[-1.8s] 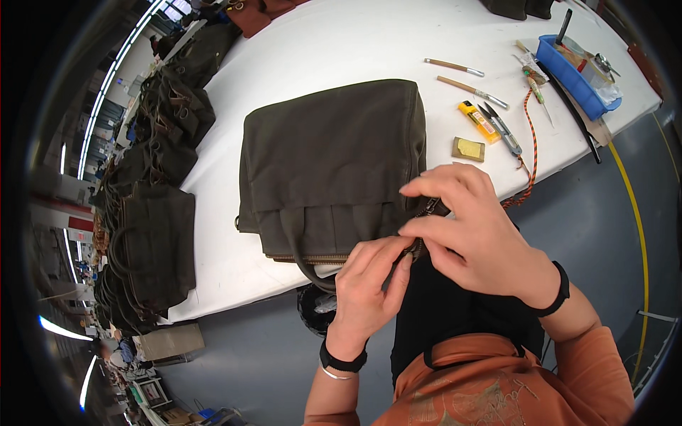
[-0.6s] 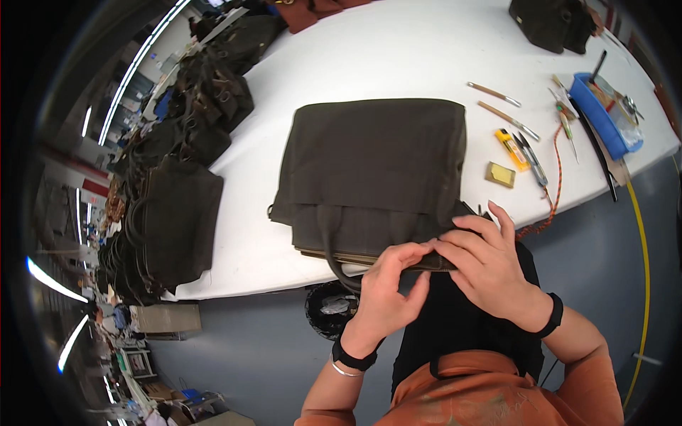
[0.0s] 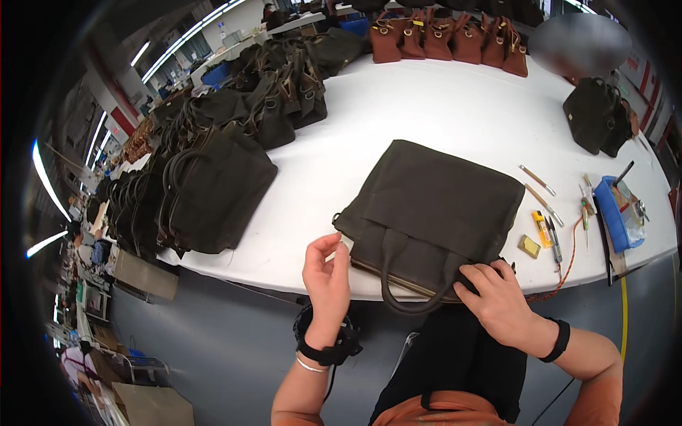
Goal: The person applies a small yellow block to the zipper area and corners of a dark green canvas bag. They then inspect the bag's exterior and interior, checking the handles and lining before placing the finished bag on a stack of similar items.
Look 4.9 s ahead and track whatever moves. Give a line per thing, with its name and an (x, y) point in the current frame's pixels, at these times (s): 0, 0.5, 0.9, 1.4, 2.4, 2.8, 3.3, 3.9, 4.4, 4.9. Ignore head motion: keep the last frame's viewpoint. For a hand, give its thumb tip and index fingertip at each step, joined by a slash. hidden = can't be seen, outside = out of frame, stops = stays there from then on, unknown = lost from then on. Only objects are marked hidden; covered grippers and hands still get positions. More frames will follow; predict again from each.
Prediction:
dark green canvas bag: (435, 218) (439, 201) (432, 208) (434, 216) (430, 214) (427, 212) (435, 215) (437, 219) (393, 214) (397, 210)
small yellow block: (529, 246) (529, 246) (528, 247) (546, 234) (388, 221) (379, 247) (379, 216) (385, 164) (528, 227) (468, 278)
left hand: (346, 247)/(340, 235) (343, 230)/(366, 222) (345, 217)/(375, 209) (353, 244)/(388, 223) (360, 249)/(398, 231) (357, 250)/(393, 230) (358, 248)/(395, 226) (351, 249)/(387, 230) (308, 238)/(319, 236) (412, 307)/(409, 258)
right hand: (476, 304)/(465, 285) (486, 279)/(474, 266) (519, 258)/(523, 241) (542, 242)/(551, 231) (381, 220)/(399, 222) (373, 245)/(391, 247) (370, 209)/(387, 210) (381, 179)/(393, 180) (528, 222)/(530, 230) (471, 279)/(479, 279)

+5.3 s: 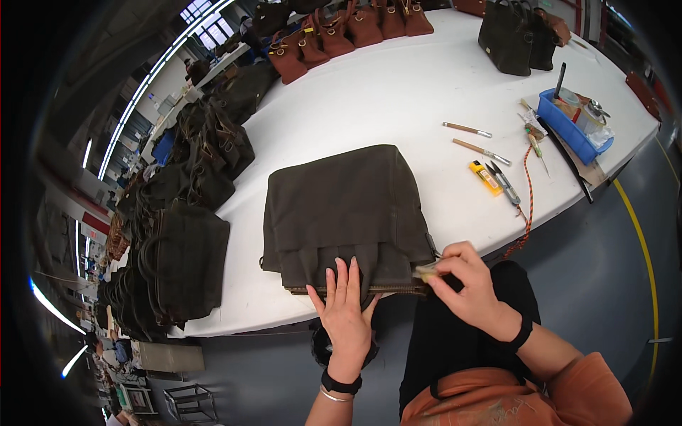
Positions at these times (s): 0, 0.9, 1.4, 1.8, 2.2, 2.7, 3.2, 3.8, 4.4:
dark green canvas bag: (344, 218) (360, 215) (273, 191) (325, 226) (327, 241) (328, 243) (330, 250) (358, 241) (314, 203)
small yellow block: (426, 273) (436, 243) (527, 204) (466, 221) (435, 221) (383, 223) (399, 246) (438, 165) (461, 187)
left hand: (375, 296)/(352, 260) (388, 296)/(380, 261) (272, 279)/(287, 268) (311, 294)/(329, 288) (313, 310)/(330, 307) (319, 310)/(327, 309) (319, 314)/(327, 315) (340, 314)/(351, 315) (261, 245)/(302, 249)
right hand: (430, 282)/(436, 274) (443, 237)/(455, 237) (526, 198)/(532, 206) (469, 216)/(473, 216) (438, 216)/(442, 213) (388, 217)/(394, 214) (400, 231)/(408, 228) (446, 153)/(446, 150) (390, 214)/(358, 195)

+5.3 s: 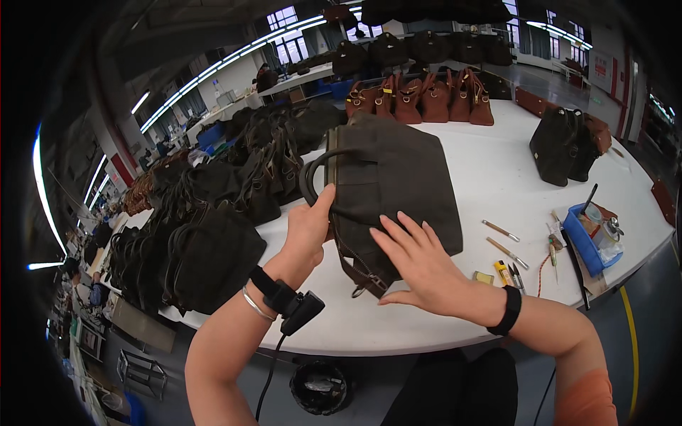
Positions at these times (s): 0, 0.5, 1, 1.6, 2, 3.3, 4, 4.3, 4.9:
dark green canvas bag: (389, 197) (429, 163) (531, 135) (526, 133) (559, 160) stops
dark green canvas bag: (216, 259) (216, 259) (216, 259) (216, 259) (216, 259) (216, 259) (220, 260) (262, 249) (366, 279)
left hand: (329, 184)/(337, 202) (348, 215)/(359, 226) (365, 307)/(367, 297) (360, 312)/(368, 303) (361, 311)/(368, 304) (368, 300)/(375, 291) (208, 296)/(207, 309) (261, 281)/(276, 290) (271, 276)/(278, 271)
right hand: (388, 285)/(380, 227) (438, 162)/(439, 153) (543, 152)/(547, 148) (540, 142)/(550, 116) (498, 166)/(498, 153) (519, 180)/(519, 174) (447, 223)/(436, 208) (415, 290)/(400, 265) (434, 312)/(433, 286)

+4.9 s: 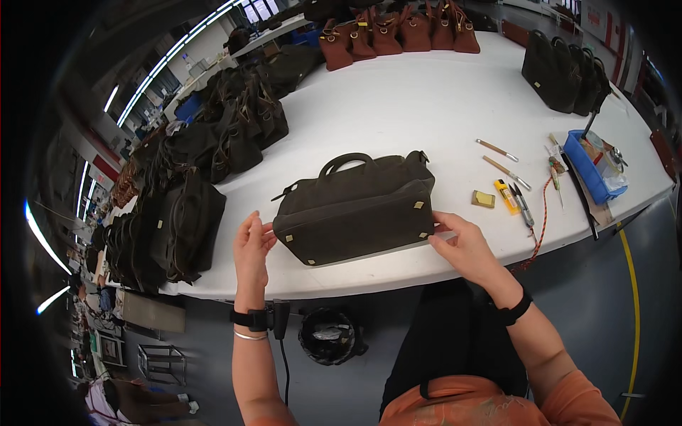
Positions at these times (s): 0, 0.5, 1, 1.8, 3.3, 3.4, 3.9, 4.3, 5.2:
dark green canvas bag: (355, 210) (348, 215) (358, 211) (379, 221) stops
small yellow block: (484, 199) (484, 199) (484, 199) (478, 205) (441, 250) (448, 233) (449, 221) (408, 234) (432, 212)
left hand: (255, 221)/(262, 215) (382, 241)/(361, 221) (391, 223)/(387, 216) (424, 229)/(419, 217) (425, 230)/(423, 211) (425, 232)/(422, 210) (424, 233)/(404, 214) (423, 237)/(412, 214) (433, 237)/(404, 213)
right hand: (431, 239)/(428, 211) (399, 264)/(409, 259) (408, 260)/(420, 261) (484, 210)/(484, 214) (446, 243)/(454, 262) (445, 234)/(456, 248) (453, 226)/(458, 229) (433, 239)/(428, 229) (448, 223)/(450, 214)

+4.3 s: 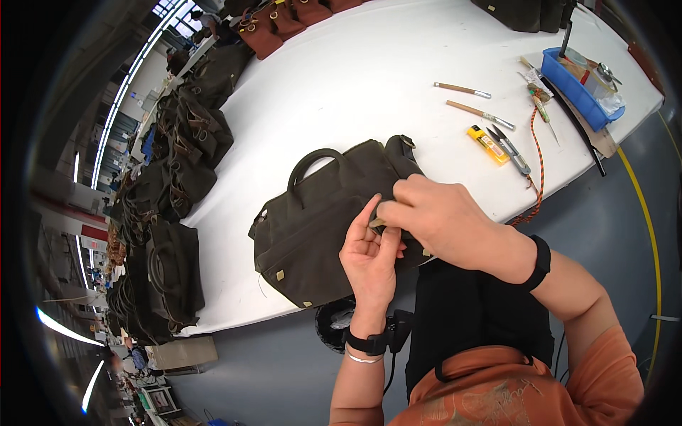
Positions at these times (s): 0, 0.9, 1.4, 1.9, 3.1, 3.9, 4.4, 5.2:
dark green canvas bag: (332, 224) (338, 221) (339, 219) (338, 220) (346, 223) (326, 235) (330, 234) (358, 217)
small yellow block: (377, 223) (401, 190) (453, 231) (468, 205) (461, 150) stops
metal thread snips on orange cord: (510, 151) (510, 151) (510, 151) (510, 151) (512, 133) (314, 275) (311, 268) (525, 169)
left hand: (396, 222)/(378, 196) (408, 219)/(368, 197) (388, 235)/(330, 207) (408, 223)/(348, 193) (273, 274)/(287, 275) (284, 284)/(293, 280) (283, 282)/(292, 276) (324, 283)/(307, 278)
right hand: (407, 224)/(396, 216) (420, 201)/(419, 190) (453, 231)/(459, 238) (464, 208)/(472, 219) (530, 149)/(523, 126) (331, 283)/(332, 266) (325, 276)/(327, 264) (506, 177)/(518, 168)

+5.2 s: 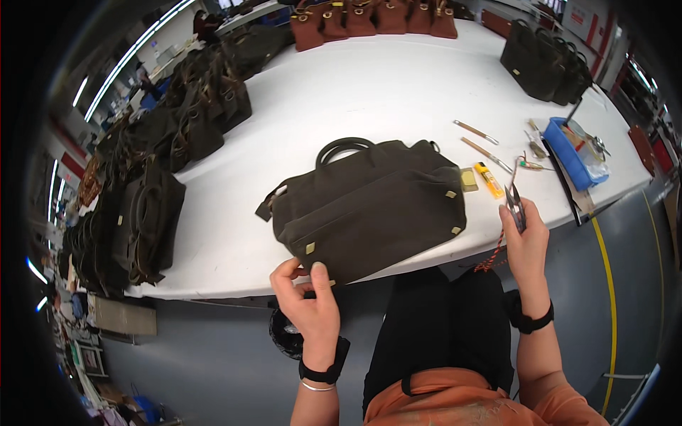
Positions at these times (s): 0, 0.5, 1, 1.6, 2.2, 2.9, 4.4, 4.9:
dark green canvas bag: (368, 211) (371, 208) (365, 204) (364, 206) hidden hidden (359, 195) (345, 191)
small yellow block: (468, 179) (468, 179) (468, 179) (462, 183) (451, 209) (443, 212) (498, 240) (452, 246)
left hand: (319, 266)/(300, 258) (300, 235)/(276, 217) (447, 232)/(445, 182) (453, 239)/(438, 180) unknown
right hand: (500, 209)/(510, 205) (441, 190)/(455, 206) (442, 197)/(443, 220) (471, 193)/(468, 186) (463, 215)/(460, 207) (461, 218)/(455, 207) (501, 244)/(502, 240) (454, 250)/(454, 249)

